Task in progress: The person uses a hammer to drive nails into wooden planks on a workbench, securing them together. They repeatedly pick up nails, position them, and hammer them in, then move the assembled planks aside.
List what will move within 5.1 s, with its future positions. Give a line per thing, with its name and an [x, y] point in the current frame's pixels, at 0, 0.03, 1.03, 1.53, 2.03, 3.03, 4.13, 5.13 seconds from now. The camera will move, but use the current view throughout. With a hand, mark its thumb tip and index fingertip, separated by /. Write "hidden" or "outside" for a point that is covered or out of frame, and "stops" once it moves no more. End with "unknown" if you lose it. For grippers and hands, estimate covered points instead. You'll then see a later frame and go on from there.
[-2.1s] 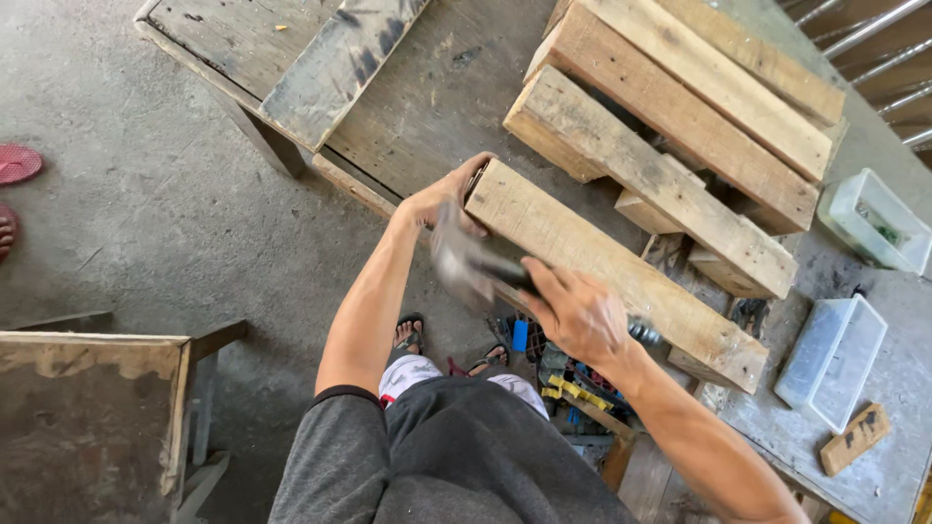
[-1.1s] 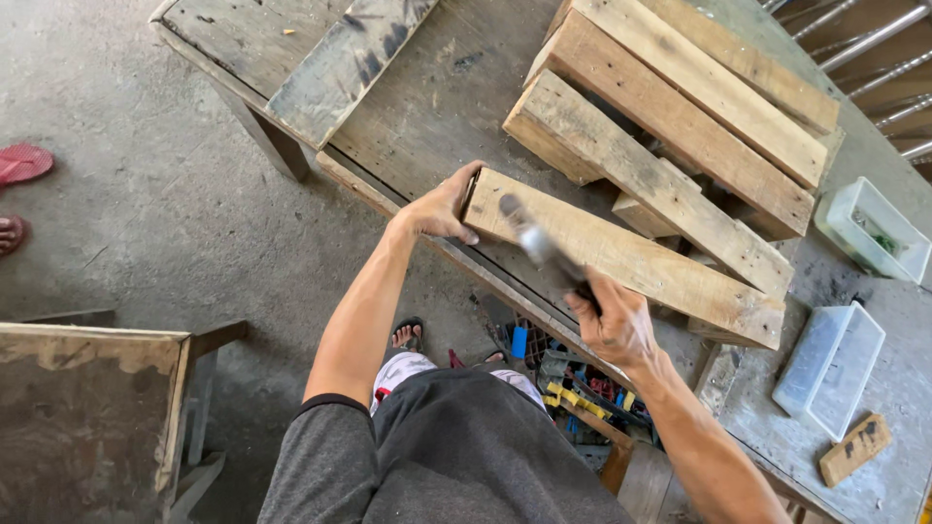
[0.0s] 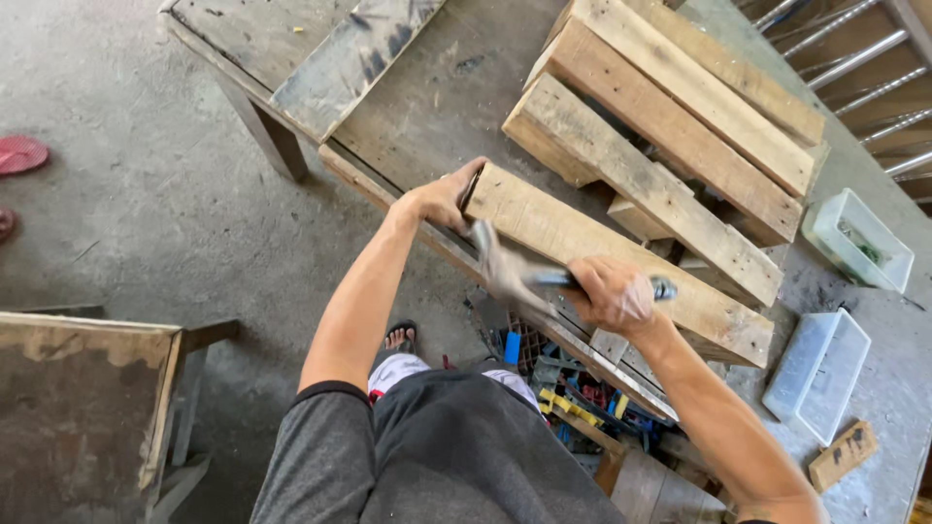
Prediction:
claw hammer with black handle: [546, 277] [550, 292] [612, 282] [586, 278] [575, 227] [576, 161] [642, 144] [571, 153]
light wooden plank with nailed blocks: [619, 263] [618, 264] [589, 256] [581, 304] [568, 295] [571, 291] [572, 281] [578, 279]
left hand: [473, 241]/[504, 154] [473, 241]/[503, 153] [630, 282]/[658, 242] [584, 312]/[596, 311] [617, 330]/[623, 296] [585, 341]/[622, 286] [582, 339]/[619, 285] [587, 337]/[623, 278]
right hand: [562, 280]/[572, 265] [562, 280]/[572, 266] [602, 311]/[596, 302] [584, 304]/[571, 291] [576, 255]/[579, 256] [576, 179]/[583, 179] [645, 174]/[634, 176] [574, 171]/[577, 180]

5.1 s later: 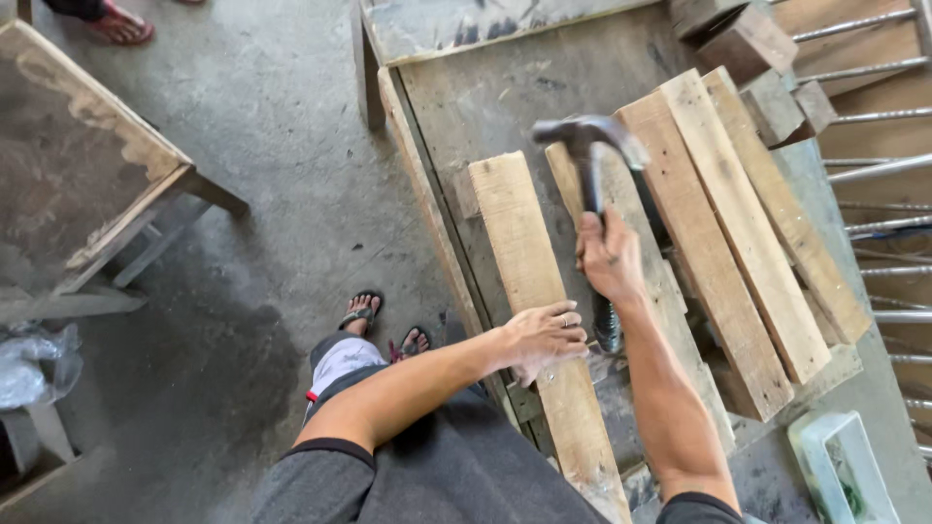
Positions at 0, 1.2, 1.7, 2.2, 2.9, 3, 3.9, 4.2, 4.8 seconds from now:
claw hammer with black handle: [594, 201] [592, 280] [628, 438] outside outside stops
light wooden plank with nailed blocks: [549, 335] [536, 271] [530, 309] [482, 290] [522, 321] [539, 316] [627, 299] stops
left hand: [521, 383]/[585, 351] [503, 361]/[536, 334] [409, 238]/[395, 214] [444, 159]/[439, 135] [474, 169]/[462, 141] [489, 167]/[476, 138] [515, 183]/[490, 147] [321, 329]/[313, 306] [280, 281]/[277, 273]
right hand: [587, 218]/[589, 232] [586, 292]/[598, 281] [644, 377]/[656, 387] outside [579, 494]/[582, 488] [599, 486]/[603, 481] [694, 456]/[698, 466] [588, 376]/[619, 377] [610, 244]/[645, 241]

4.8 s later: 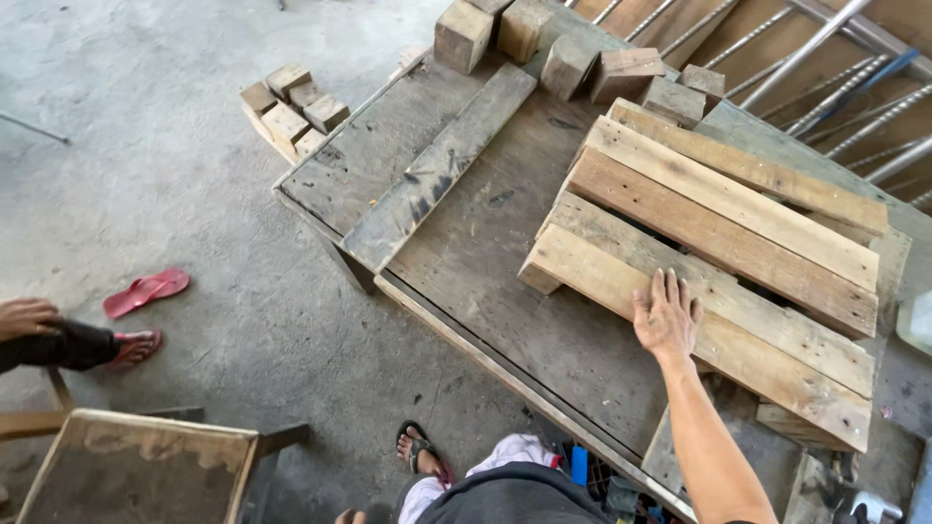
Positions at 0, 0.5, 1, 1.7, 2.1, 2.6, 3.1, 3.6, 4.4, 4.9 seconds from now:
pale gray-tan wooden block: [524, 29] [524, 29] [524, 29] [530, 41] [540, 68] [540, 59] [535, 37] [432, 257] [506, 313] [506, 313]
dark gray rounded wooden block: [569, 65] [569, 65] [569, 65] [569, 65] [569, 65] [578, 75] [576, 69] [465, 304] [538, 353] [538, 353]
left hand: [381, 499]/[373, 492] [342, 446]/[339, 442] [314, 334]/[314, 328] [512, 83]/[542, 26] [529, 103]/[559, 55] [551, 120]/[583, 67] [535, 114]/[576, 52] [416, 317]/[481, 271] [568, 163]/[565, 134] [621, 112]/[608, 52]
right hand: [634, 291]/[660, 268] [652, 304]/[673, 286] [649, 312]/[676, 300] [621, 303]/[651, 302] [617, 312]/[647, 311] [619, 309]/[651, 306] [614, 297]/[648, 294] [618, 291]/[643, 288] [611, 293]/[638, 285] [599, 297]/[634, 288]

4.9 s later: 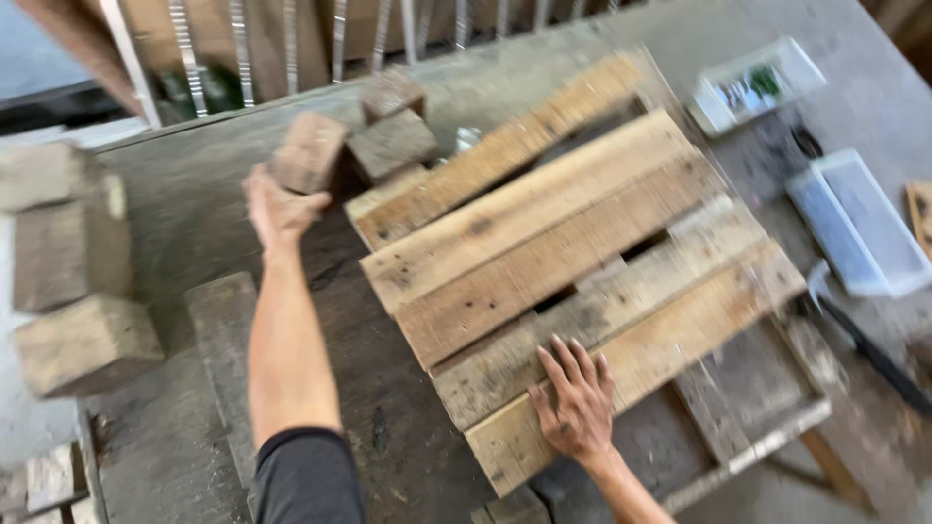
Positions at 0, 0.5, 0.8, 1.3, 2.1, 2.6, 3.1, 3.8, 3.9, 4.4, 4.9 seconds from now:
pale gray-tan wooden block: [513, 511] [513, 511] [513, 511] [513, 511] outside [622, 510] outside outside outside outside outside
dark gray rounded wooden block: [571, 495] [571, 495] [571, 495] [571, 495] outside [786, 380] [778, 377] [778, 377] [776, 377] [776, 376] [795, 375]
reddish-brown wooden block: [309, 153] [269, 438] outside [687, 476] [661, 449] stops
left hand: [333, 188]/[245, 148] [226, 516]/[146, 490] outside [642, 473]/[592, 450] outside/[458, 489] outside/[535, 468] [645, 511]/[600, 431] [638, 515]/[610, 434] outside/[558, 451] outside/[474, 487] outside/[499, 466]
right hand: [532, 387]/[544, 346] [606, 391]/[596, 358] [684, 487]/[677, 439] [767, 471]/[766, 432] outside/[550, 488] [813, 418]/[800, 349] [804, 402]/[782, 336] [798, 403]/[780, 338] [796, 403]/[778, 336] [794, 397]/[776, 334] [835, 407]/[841, 325]

